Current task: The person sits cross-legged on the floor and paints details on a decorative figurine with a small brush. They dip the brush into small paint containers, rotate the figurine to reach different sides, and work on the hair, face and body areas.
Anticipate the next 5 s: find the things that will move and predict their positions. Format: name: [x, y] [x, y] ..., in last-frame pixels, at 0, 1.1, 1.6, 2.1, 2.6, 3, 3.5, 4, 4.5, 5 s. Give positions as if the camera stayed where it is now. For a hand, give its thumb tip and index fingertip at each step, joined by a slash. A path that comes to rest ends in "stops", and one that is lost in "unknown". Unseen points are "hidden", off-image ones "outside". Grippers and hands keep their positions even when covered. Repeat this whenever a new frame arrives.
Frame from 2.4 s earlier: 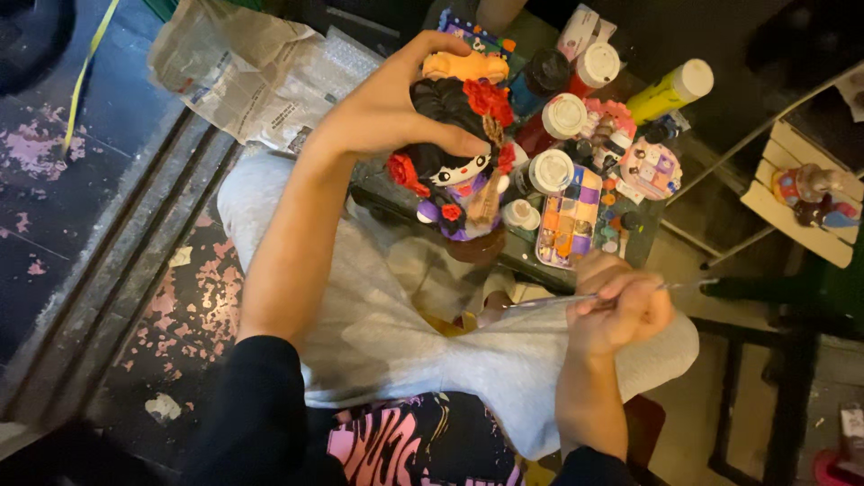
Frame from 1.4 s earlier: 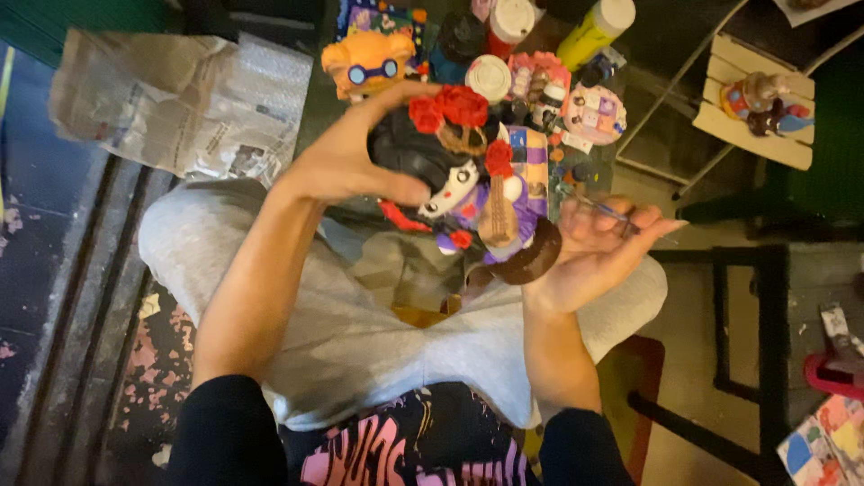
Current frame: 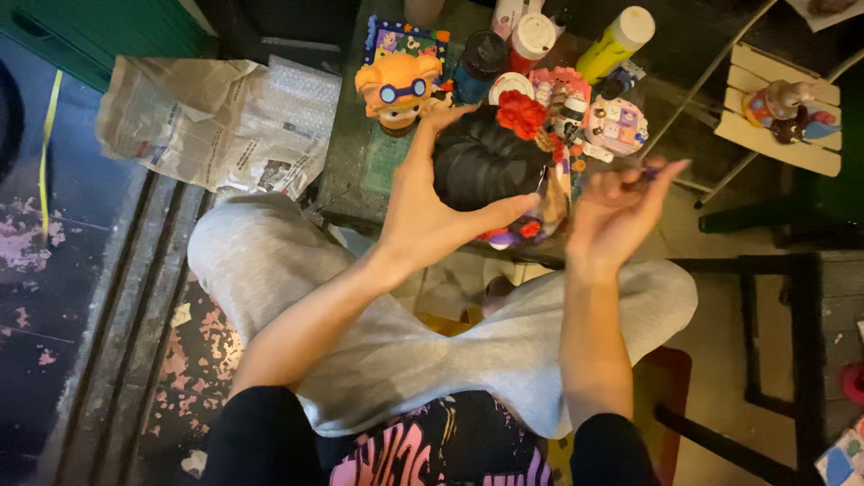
black-haired doll figurine with red flowers: [499, 173] [477, 181] stops
thin blue paintbrush: [640, 174] [605, 269] [597, 270] [582, 273] [579, 275] [585, 272] [581, 274] [587, 269] [584, 278] [578, 287]
left hand: [524, 205]/[471, 110] [490, 219]/[465, 124] stops
right hand: [695, 171]/[661, 169] [601, 267]/[581, 247] [598, 264]/[578, 242] [580, 266]/[563, 244] [567, 267]/[555, 248] [564, 264]/[555, 249] [557, 265]/[551, 250] [565, 264]/[558, 248] [560, 265]/[556, 251] [557, 271]/[552, 255]

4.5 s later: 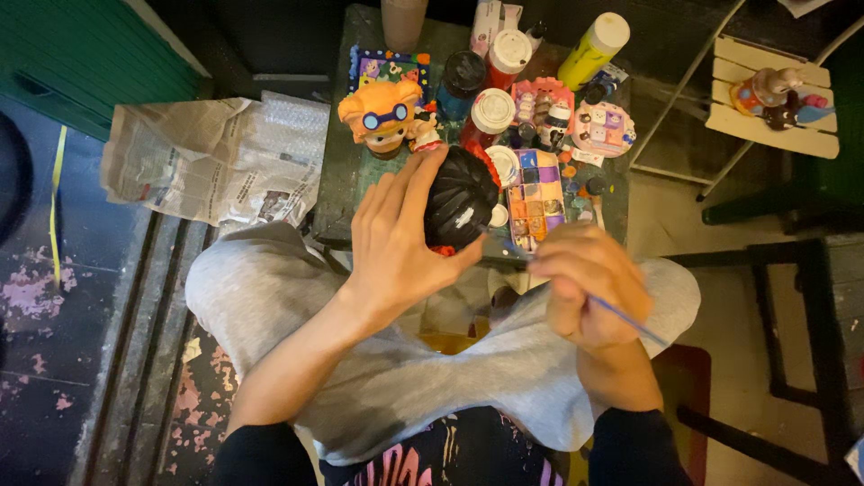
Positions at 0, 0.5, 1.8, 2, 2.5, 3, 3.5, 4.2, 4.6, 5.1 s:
black-haired doll figurine with red flowers: [460, 198] [461, 200] [465, 203] [464, 201] [465, 200] [465, 201] [462, 202] [469, 233] stops
thin blue paintbrush: [572, 286] [568, 295] [577, 272] [585, 269] [576, 284] [563, 296] [562, 299] [631, 293] [589, 296] [568, 304]
left hand: [472, 236]/[440, 148] [474, 236]/[440, 147] [474, 237]/[446, 152] [473, 237]/[446, 152] [474, 236]/[445, 150] [472, 237]/[448, 152] [469, 237]/[443, 153] [490, 275]/[467, 174] stops
right hand: [547, 276]/[543, 261] [544, 282]/[540, 265] [573, 259]/[559, 247] [566, 259]/[557, 247] [542, 274]/[541, 261] [525, 279]/[533, 267] [531, 280]/[536, 269] [614, 291]/[589, 267] [567, 285]/[559, 273] [547, 285]/[540, 278]

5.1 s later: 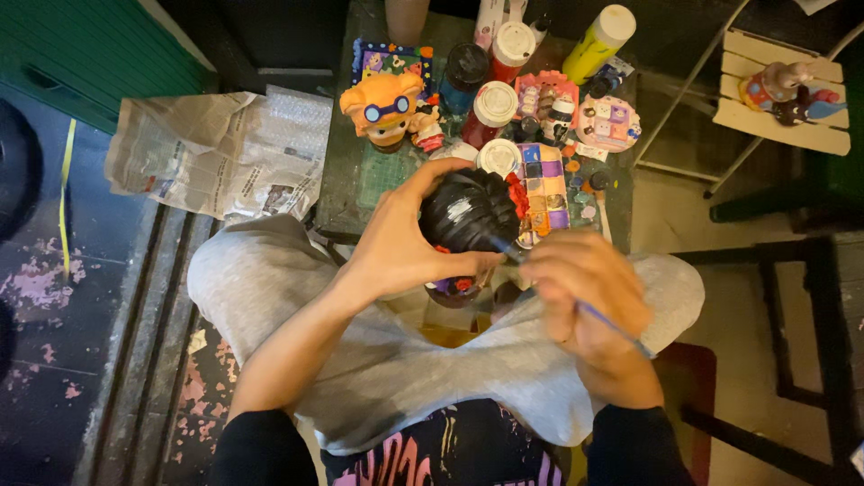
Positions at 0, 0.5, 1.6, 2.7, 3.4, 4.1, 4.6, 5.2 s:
black-haired doll figurine with red flowers: [468, 224] [465, 219] [464, 208] [383, 188] [346, 153] [378, 183] [421, 201] [557, 211]
thin blue paintbrush: [564, 290] [567, 292] [562, 286] [589, 221] [568, 210] [573, 228] [596, 241] [666, 262]
left hand: [489, 264]/[470, 166] [487, 261]/[463, 159] [484, 250]/[455, 150] [381, 198]/[377, 121] [373, 178]/[330, 95] [392, 192]/[350, 137] [388, 185]/[397, 128] [496, 224]/[531, 114]
right hand: [543, 270]/[536, 264] [541, 269]/[540, 264] [541, 258]/[540, 256] [583, 207]/[564, 217] [569, 195]/[558, 211] [578, 215]/[562, 225] [636, 245]/[616, 244] [624, 338]/[652, 269]

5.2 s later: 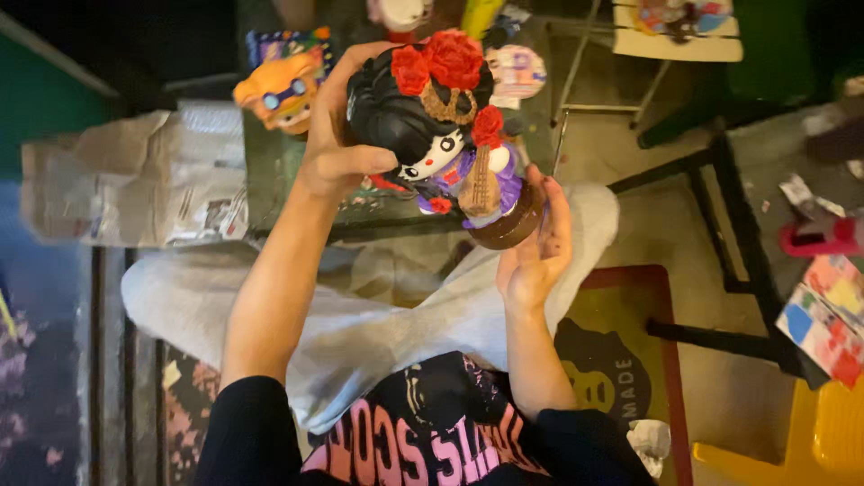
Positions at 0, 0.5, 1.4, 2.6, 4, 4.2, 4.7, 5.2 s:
black-haired doll figurine with red flowers: [445, 142] [629, 161] [783, 173] [456, 121] [310, 174] [307, 176] [300, 170] [295, 163]
thin blue paintbrush: [556, 169] [755, 279] hidden [568, 144] [375, 48] [377, 53] [402, 70] [399, 71]
left hand: [386, 161]/[396, 54] [561, 146]/outside outside [419, 139]/[427, 52] [299, 164]/[292, 145] [298, 166]/[290, 144] [305, 161]/[281, 149] [305, 157]/[271, 147]
right hand: [531, 243]/[552, 180] [587, 285]/[727, 267] [703, 284]/[704, 217] [485, 235]/[551, 147] [390, 60]/[394, 51] [391, 66]/[392, 55] [398, 74]/[398, 64] [420, 68]/[407, 67]

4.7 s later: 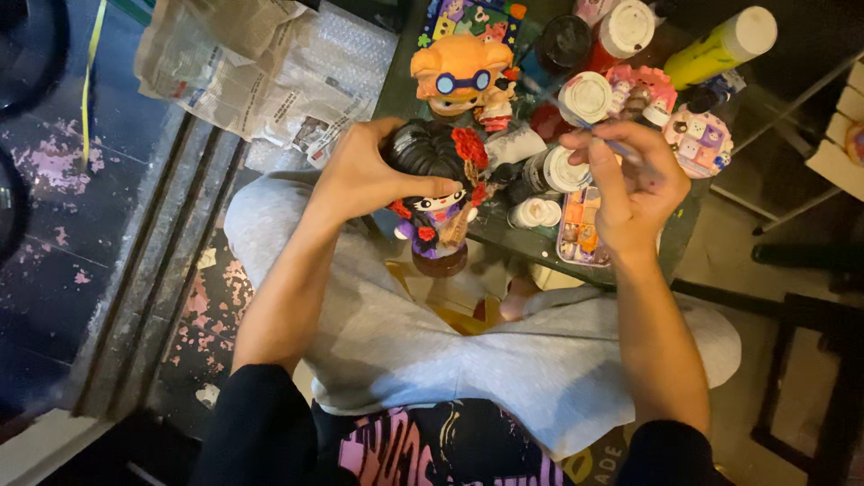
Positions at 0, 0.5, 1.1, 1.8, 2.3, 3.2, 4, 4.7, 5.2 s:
black-haired doll figurine with red flowers: [435, 193] [434, 185] [434, 167] [443, 154] [433, 156] [433, 171] stops
thin blue paintbrush: [607, 140] [606, 143] outside outside outside hidden hidden [587, 321] [542, 311]
small crumpled paint-stained tissue: [485, 194] [485, 194] [485, 194] [485, 194] [485, 194] [485, 194] [485, 194] [483, 205] [508, 266]
left hand: [447, 189]/[423, 155] [450, 187]/[415, 150] [455, 201]/[417, 121] [459, 192]/[422, 114] [454, 199]/[406, 106] [416, 197]/[416, 134] [476, 292]/[471, 290] [504, 208]/[491, 191] [497, 275]/[504, 259]
right hand: [600, 143]/[606, 130] [636, 156]/[617, 141] outside outside outside outside unknown

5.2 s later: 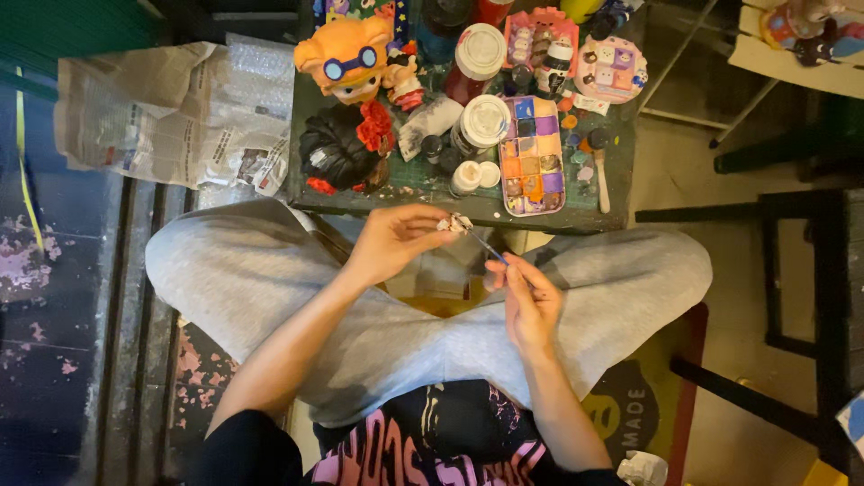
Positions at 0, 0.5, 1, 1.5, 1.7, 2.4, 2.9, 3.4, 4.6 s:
thin blue paintbrush: [501, 258] [494, 260] [485, 267] [492, 287] [497, 292] [526, 288] [488, 293] [538, 221] [514, 174]
small crumpled paint-stained tissue: [456, 224] [449, 222] [437, 229] [438, 242] [443, 246] [449, 238] [456, 241] [437, 199] [424, 172]
left hand: [445, 234]/[449, 218] [437, 232]/[442, 210] [442, 237]/[432, 199] [446, 250]/[432, 207] [449, 255]/[436, 211] [450, 251]/[439, 206] [456, 253]/[443, 207] [448, 209]/[437, 201] [486, 194]/[454, 171]
right hand: [515, 270]/[509, 251] [508, 275]/[503, 256] [497, 278]/[488, 268] [496, 293]/[495, 284] [501, 301]/[501, 292] [524, 302]/[518, 297] [491, 304]/[490, 297] [542, 234]/[538, 241] [476, 197]/[492, 147]

